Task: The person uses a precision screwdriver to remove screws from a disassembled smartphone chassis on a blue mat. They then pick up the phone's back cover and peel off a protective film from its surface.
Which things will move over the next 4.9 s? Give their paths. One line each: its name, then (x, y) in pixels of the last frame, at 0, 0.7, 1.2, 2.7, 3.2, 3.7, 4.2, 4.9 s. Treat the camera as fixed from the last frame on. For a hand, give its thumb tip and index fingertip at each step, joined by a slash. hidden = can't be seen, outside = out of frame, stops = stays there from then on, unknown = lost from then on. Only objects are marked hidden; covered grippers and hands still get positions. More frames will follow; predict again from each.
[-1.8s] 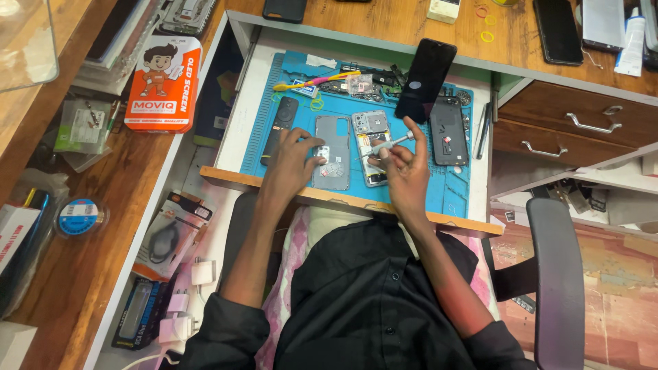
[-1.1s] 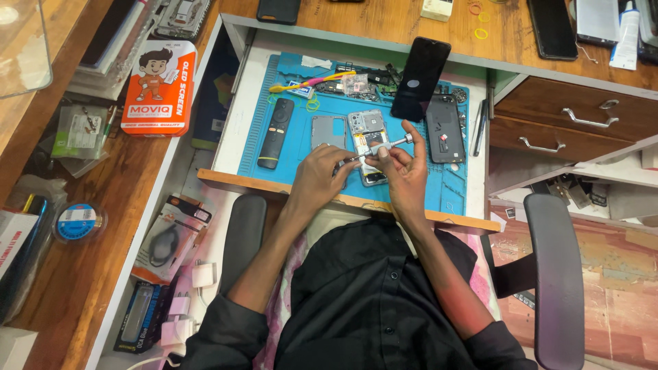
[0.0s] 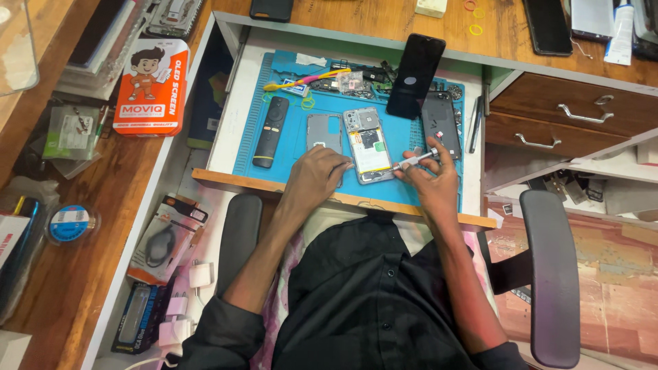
silver precision screwdriver: (409, 162) (409, 163) (410, 163) (408, 164) (392, 168) (394, 169) (392, 172) (388, 172)
left hand: (349, 167)/(346, 163) (348, 169)/(344, 165) (348, 169)/(344, 166) (348, 173)/(346, 169) (350, 173)/(347, 169) (350, 174)/(347, 169) (362, 180)/(362, 174) (373, 186)/(370, 181)
right hand: (407, 166)/(429, 139) (406, 169)/(427, 140) (406, 171)/(428, 140) (405, 170)/(427, 138) (388, 177)/(395, 144) (392, 178)/(394, 149) (394, 178)/(389, 150) (386, 181)/(389, 151)

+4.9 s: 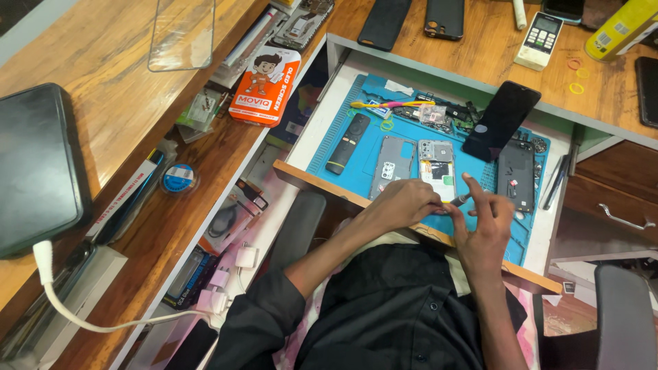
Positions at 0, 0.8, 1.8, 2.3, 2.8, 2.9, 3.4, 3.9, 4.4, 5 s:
silver precision screwdriver: (459, 201) (467, 212) (477, 185) (475, 186) (483, 191) (473, 194) (468, 194) stops
left hand: (440, 211)/(436, 206) (443, 213)/(439, 206) (437, 191)/(436, 185) (434, 190)/(437, 185) (423, 183)/(427, 180) (420, 181)/(423, 176) (423, 189)/(424, 185) stops
right hand: (454, 209)/(465, 180) (472, 204)/(496, 173) (471, 187)/(514, 167) (470, 188)/(511, 166) (476, 192)/(517, 171) (472, 195)/(506, 171) (467, 200)/(490, 168) stops

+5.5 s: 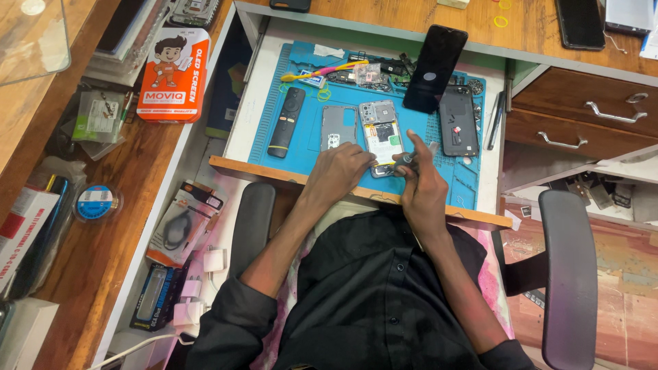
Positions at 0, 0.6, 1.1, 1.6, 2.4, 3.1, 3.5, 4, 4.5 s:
silver precision screwdriver: (405, 159) (397, 164) (396, 165) (398, 162) (407, 150) (406, 157) (397, 157) (392, 159) (385, 163)
right hand: (408, 167)/(412, 132) (401, 173)/(395, 143) (402, 173)/(394, 145) (404, 168)/(402, 137) (404, 153)/(434, 121) (406, 161)/(429, 127) (396, 165)/(409, 128) (393, 165)/(399, 132) (385, 170)/(381, 139)

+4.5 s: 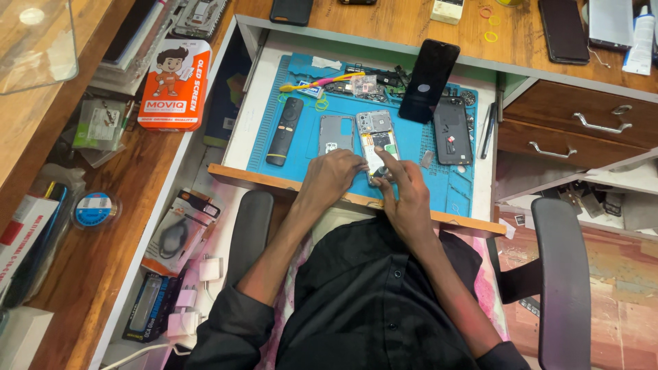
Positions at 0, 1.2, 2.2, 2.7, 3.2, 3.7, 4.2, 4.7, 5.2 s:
silver precision screwdriver: (382, 172) (380, 171) (397, 156) (396, 158) (396, 158) (399, 159) (389, 163) (376, 170) (378, 166)
left hand: (362, 167)/(361, 163) (361, 171)/(362, 167) (367, 167)/(368, 163) (364, 166)/(367, 161) (365, 167)/(367, 162) (366, 177)/(364, 139) (332, 140)/(333, 133) (330, 140)/(330, 134) (338, 150)/(314, 139)
right hand: (383, 179)/(379, 149) (380, 177)/(383, 146) (390, 161)/(425, 131) (388, 162)/(423, 132) (387, 163)/(422, 133) (392, 164)/(425, 134) (388, 169)/(401, 134) (380, 176)/(372, 148) (381, 176)/(380, 143)

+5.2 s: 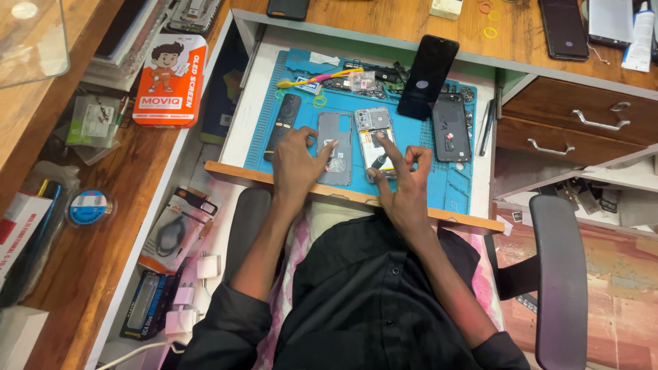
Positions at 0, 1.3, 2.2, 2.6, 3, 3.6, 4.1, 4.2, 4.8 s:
silver precision screwdriver: (378, 162) (380, 161) (381, 160) (380, 161) (384, 157) (407, 153) (431, 158) stops
grey phone back cover: (334, 149) (327, 129) (327, 98) (344, 102) (326, 90) (302, 96) (365, 142) (376, 143) (364, 150)
left hand: (338, 146)/(314, 135) (323, 119)/(323, 101) (322, 114)/(323, 89) (326, 119)/(340, 98) (320, 107)/(320, 83) (289, 102)/(262, 80) (371, 150)/(354, 110) (383, 157)/(361, 107) (322, 119)/(361, 98)
right hand: (381, 172)/(381, 139) (385, 171)/(377, 140) (376, 167)/(384, 134) (375, 168)/(384, 135) (380, 163)/(396, 128) (397, 161)/(412, 141) (389, 160)/(385, 160) (383, 162)/(387, 168) (388, 161)/(380, 177)

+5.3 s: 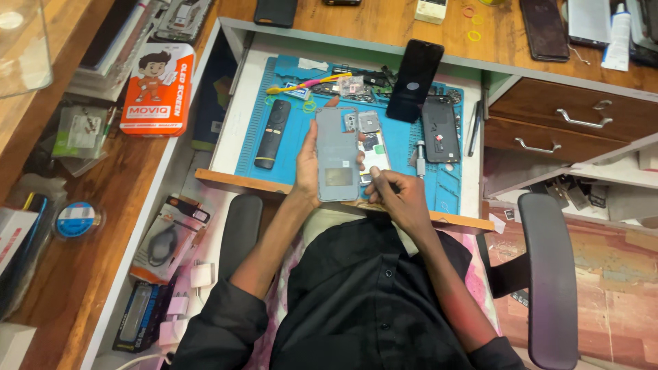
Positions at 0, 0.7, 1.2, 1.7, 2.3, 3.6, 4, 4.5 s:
grey phone back cover: (337, 154) (347, 159) (372, 140) (364, 143) (358, 155) (380, 149) (385, 144) (373, 148)
left hand: (310, 121)/(336, 100) (319, 127)/(352, 113) (354, 139)/(356, 129) (343, 133)/(343, 125) (342, 142)/(341, 137) (309, 129)/(310, 137) (290, 117)/(279, 101) (353, 143)/(358, 144)
right hand: (374, 171)/(369, 191) (365, 179)/(369, 186) (388, 163)/(385, 177) (380, 169)/(380, 164) (365, 183)/(373, 162) (388, 176)/(391, 158) (389, 175)/(390, 156) (370, 183)/(379, 160)

